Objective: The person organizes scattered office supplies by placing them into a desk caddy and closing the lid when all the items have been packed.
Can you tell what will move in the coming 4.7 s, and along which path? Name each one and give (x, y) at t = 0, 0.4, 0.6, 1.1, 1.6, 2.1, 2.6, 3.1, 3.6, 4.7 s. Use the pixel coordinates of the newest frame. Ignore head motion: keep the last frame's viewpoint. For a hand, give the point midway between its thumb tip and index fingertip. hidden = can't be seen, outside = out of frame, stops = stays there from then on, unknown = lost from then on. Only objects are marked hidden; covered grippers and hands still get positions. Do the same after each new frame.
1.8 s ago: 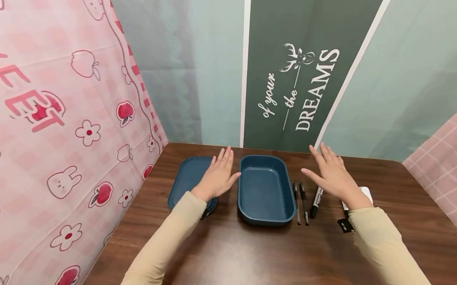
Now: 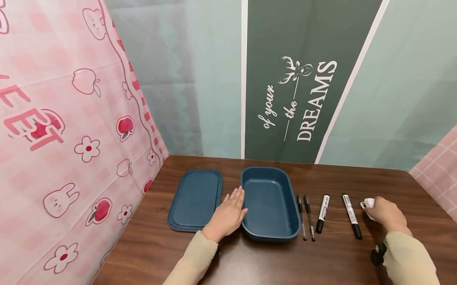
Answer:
small white stapler: (369, 207) (368, 206) (368, 206) (369, 206) (368, 206) (368, 205) (369, 206) (370, 207) (371, 207) (379, 210)

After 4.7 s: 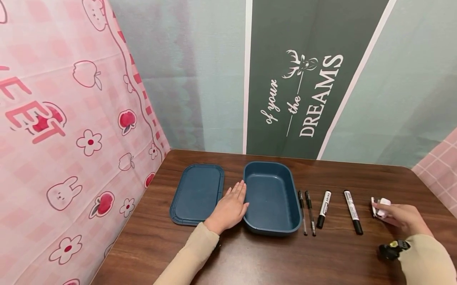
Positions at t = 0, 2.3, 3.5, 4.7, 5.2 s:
small white stapler: (381, 208) (374, 195) (347, 186) (315, 183) (301, 185)
right hand: (387, 208) (382, 194) (353, 184) (320, 183) (305, 186)

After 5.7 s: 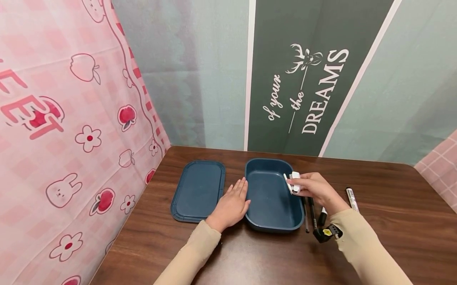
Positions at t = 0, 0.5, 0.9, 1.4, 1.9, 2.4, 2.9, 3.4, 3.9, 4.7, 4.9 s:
small white stapler: (293, 183) (279, 176) (266, 172) (261, 177) (255, 183) (254, 184) stops
right hand: (295, 184) (284, 179) (269, 174) (265, 181) (259, 187) (259, 188) (258, 188) (258, 189) (258, 187) (264, 179) (265, 177)

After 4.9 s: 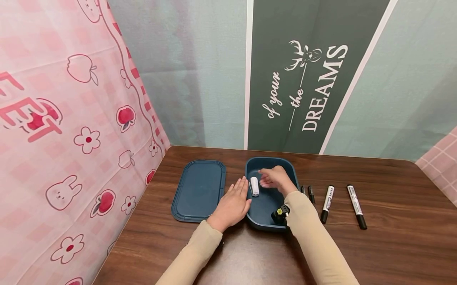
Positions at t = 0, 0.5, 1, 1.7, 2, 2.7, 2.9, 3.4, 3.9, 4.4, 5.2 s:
right hand: (265, 176) (266, 170) (272, 162) (288, 157) (297, 159) (330, 171) (340, 174) (352, 185) (365, 195) (364, 200) (360, 198)

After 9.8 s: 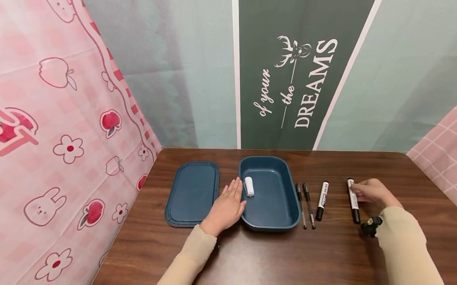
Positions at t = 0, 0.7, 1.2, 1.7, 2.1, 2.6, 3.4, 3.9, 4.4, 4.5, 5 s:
white marker with black cap: (353, 200) (356, 199) (357, 198) (352, 193) (345, 190) (337, 190) (319, 190) (312, 188) (304, 188) (303, 187) (298, 187)
right hand: (361, 191) (361, 191) (362, 188) (359, 182) (352, 180) (343, 180) (321, 179) (311, 178) (304, 178) (303, 178) (297, 176)

